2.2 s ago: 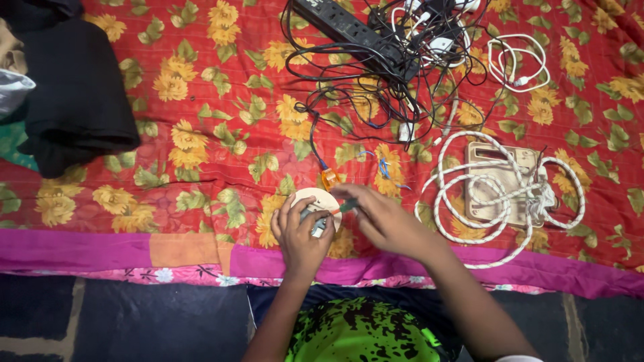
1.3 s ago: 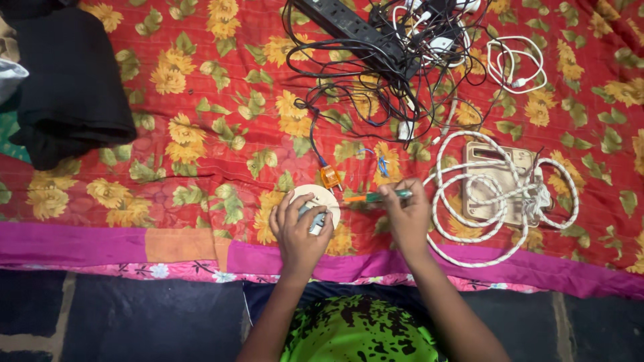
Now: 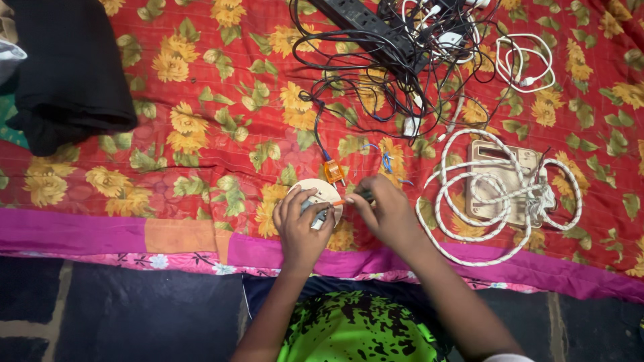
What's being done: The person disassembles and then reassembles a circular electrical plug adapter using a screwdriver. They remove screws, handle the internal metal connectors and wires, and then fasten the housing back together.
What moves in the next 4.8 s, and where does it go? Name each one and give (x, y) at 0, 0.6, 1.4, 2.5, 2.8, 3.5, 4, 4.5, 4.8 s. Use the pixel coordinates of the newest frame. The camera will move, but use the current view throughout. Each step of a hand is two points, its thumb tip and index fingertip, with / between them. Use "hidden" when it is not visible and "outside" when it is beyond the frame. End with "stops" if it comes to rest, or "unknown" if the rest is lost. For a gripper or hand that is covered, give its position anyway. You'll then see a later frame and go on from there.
round cream socket plate with grey terminal block: (316, 204) (316, 204) (312, 204) (310, 202) (310, 201) (308, 199) (307, 199) (316, 204) (320, 191)
green and orange screwdriver: (354, 199) (344, 190) (344, 194) (354, 194) (342, 199) (339, 200) (338, 200) (385, 212) (372, 193)
left hand: (331, 213)/(326, 207) (332, 214)/(326, 206) (328, 211)/(324, 206) (326, 208)/(323, 204) (326, 208)/(321, 202) (329, 207)/(323, 203) (325, 206)/(321, 202) (331, 216)/(297, 177) (341, 211)/(282, 171)
right hand: (349, 197)/(360, 187) (337, 201)/(339, 181) (349, 197)/(345, 177) (343, 182)/(371, 190) (366, 202)/(348, 189) (351, 206)/(352, 200) (348, 204)/(351, 202) (381, 218)/(376, 210) (366, 208)/(359, 189)

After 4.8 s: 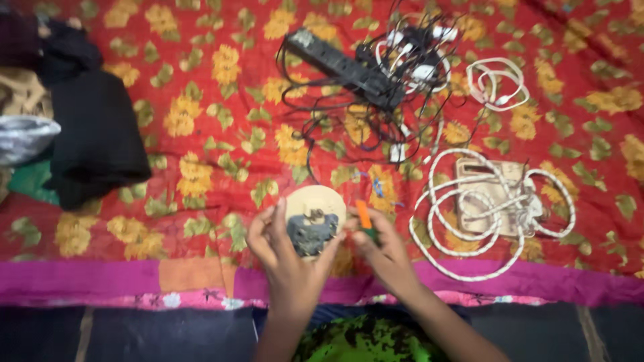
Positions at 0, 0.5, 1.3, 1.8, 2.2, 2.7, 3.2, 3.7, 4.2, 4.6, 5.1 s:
round cream socket plate with grey terminal block: (313, 221) (296, 243) (296, 277) (296, 282) (301, 283) (294, 274) (297, 262) (303, 265) (313, 280) (320, 278) (260, 272)
green and orange screwdriver: (366, 221) (326, 196) (355, 222) (383, 248) (397, 244) (400, 239) (404, 240) (400, 247) (389, 253) hidden hidden
left hand: (336, 239)/(277, 205) (298, 286)/(268, 205) (282, 336)/(263, 228) (286, 341)/(269, 237) (299, 348)/(279, 235) (281, 331)/(271, 214) (289, 292)/(278, 195) (317, 293)/(298, 204) (335, 307)/(305, 212) (347, 304)/(321, 213) (195, 327)/(220, 214)
right hand: (361, 235)/(355, 219) (319, 212)/(310, 199) (363, 247)/(350, 230) (356, 250)/(347, 230) (353, 250)/(346, 230) (361, 246)/(337, 225) (369, 245)/(344, 217) (355, 243)/(345, 223) (357, 257)/(343, 229) (349, 247)/(341, 231) (398, 272)/(373, 246)

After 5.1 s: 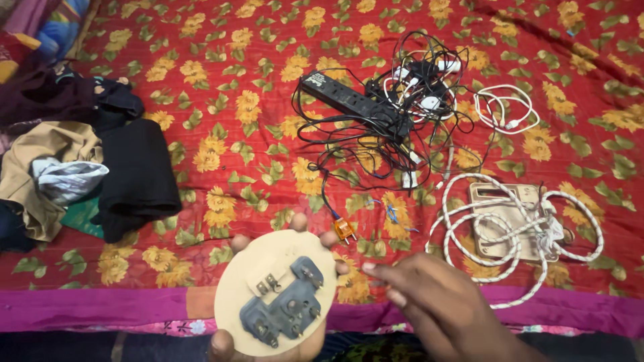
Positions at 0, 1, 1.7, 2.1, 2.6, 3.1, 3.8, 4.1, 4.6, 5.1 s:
round cream socket plate with grey terminal block: (276, 293) (297, 312) (308, 313) (311, 315) (306, 294) (233, 286) (223, 292) (245, 306) (271, 302) (283, 304)
green and orange screwdriver: hidden (350, 302) (370, 287) (367, 286) (350, 276) (338, 262) (338, 267) stops
small metal screw: hidden hidden hidden hidden hidden hidden hidden (292, 275) (312, 272) (319, 269)
left hand: (219, 337)/(243, 242) (268, 264)/(322, 238) (311, 361)/(305, 256) (322, 354)/(311, 252) (313, 319)/(304, 251) (197, 309)/(210, 262) (190, 332)/(184, 252) (218, 361)/(202, 258) (249, 360)/(225, 258) (263, 347)/(244, 260)
right hand: (399, 294)/(375, 270) (372, 301)/(357, 284) (373, 300)/(357, 275) (372, 294)/(353, 271) (353, 283)/(344, 274) (351, 268)/(347, 255) (287, 232)/(287, 227) (311, 279)/(306, 271) (327, 272)/(323, 266) (334, 269)/(328, 262)

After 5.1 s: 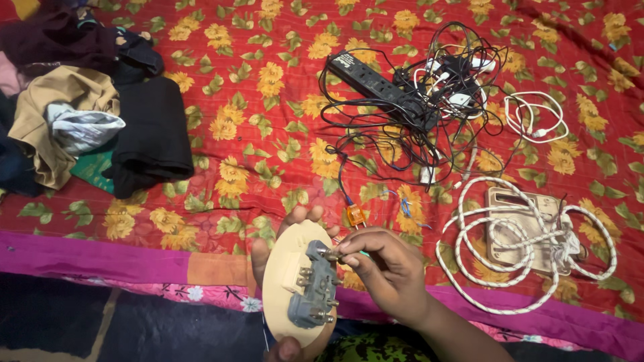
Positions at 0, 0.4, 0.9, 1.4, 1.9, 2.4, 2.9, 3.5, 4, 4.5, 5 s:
round cream socket plate with grey terminal block: (300, 287) (307, 284) (311, 287) (309, 282) (306, 270) (302, 260) (305, 262) (307, 262) stops
small metal screw: (335, 254) (332, 249) (333, 253) (332, 247) (333, 240) (338, 240) (335, 241) (337, 242) (342, 243) stops
left hand: (277, 329)/(261, 236) (265, 241)/(297, 206) (318, 347)/(279, 256) (309, 341)/(277, 239) (292, 312)/(271, 225) (273, 286)/(268, 206) (278, 288)/(273, 207) (279, 288)/(277, 207) (283, 287)/(282, 207) (296, 292)/(284, 207) (298, 293)/(286, 210)
right hand: (351, 256)/(346, 249) (348, 254)/(347, 245) (340, 254)/(346, 247) (340, 246)/(351, 264) (341, 235)/(358, 265) (357, 226)/(353, 248) (344, 246)/(344, 235) (346, 251)/(348, 240) (351, 245)/(355, 238) stops

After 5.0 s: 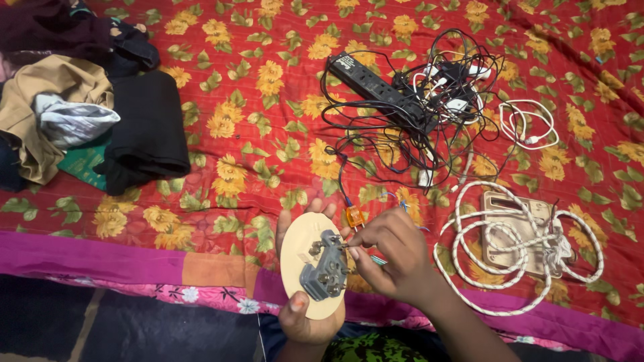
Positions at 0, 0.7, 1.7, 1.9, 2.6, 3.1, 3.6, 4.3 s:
round cream socket plate with grey terminal block: (313, 265) (300, 263) (295, 283) (295, 283) (295, 285) (296, 283) (298, 287) (294, 280)
green and orange screwdriver: (374, 258) (374, 258) (368, 269) (381, 268) (395, 269) (399, 268) (399, 270) (386, 271)
left hand: (301, 294)/(285, 209) (279, 291)/(272, 207) (256, 327)/(264, 220) (257, 327)/(265, 220) (266, 330)/(264, 229) (265, 325)/(264, 224) (289, 330)/(276, 234) (264, 311)/(275, 224)
right hand: (353, 248)/(358, 243) (358, 238)/(359, 229) (374, 280)/(366, 262) (379, 278)/(366, 261) (386, 279)/(363, 254) (387, 284)/(364, 257) (382, 273)/(364, 254) (378, 281)/(368, 261)

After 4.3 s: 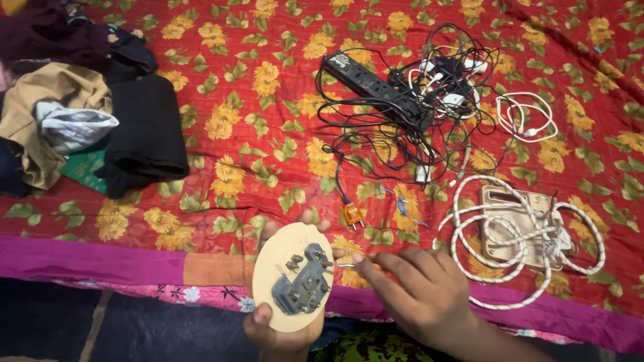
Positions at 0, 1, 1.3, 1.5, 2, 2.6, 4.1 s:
round cream socket plate with grey terminal block: (293, 278) (265, 232) (268, 232) (268, 232) (272, 231) (256, 229) (318, 309)
green and orange screwdriver: (382, 267) hidden hidden hidden (358, 250) stops
left hand: (263, 308)/(274, 223) (230, 234)/(251, 205) (234, 236)/(255, 204) (235, 235)/(256, 203) (240, 234)/(260, 202) (222, 232)/(241, 205) outside/(297, 287)
right hand: (375, 277)/(365, 258) (254, 142)/(252, 137) (247, 146)/(246, 142) (258, 127)/(258, 124) (263, 140)/(264, 136) (299, 214)/(304, 209) (359, 303)/(362, 296)

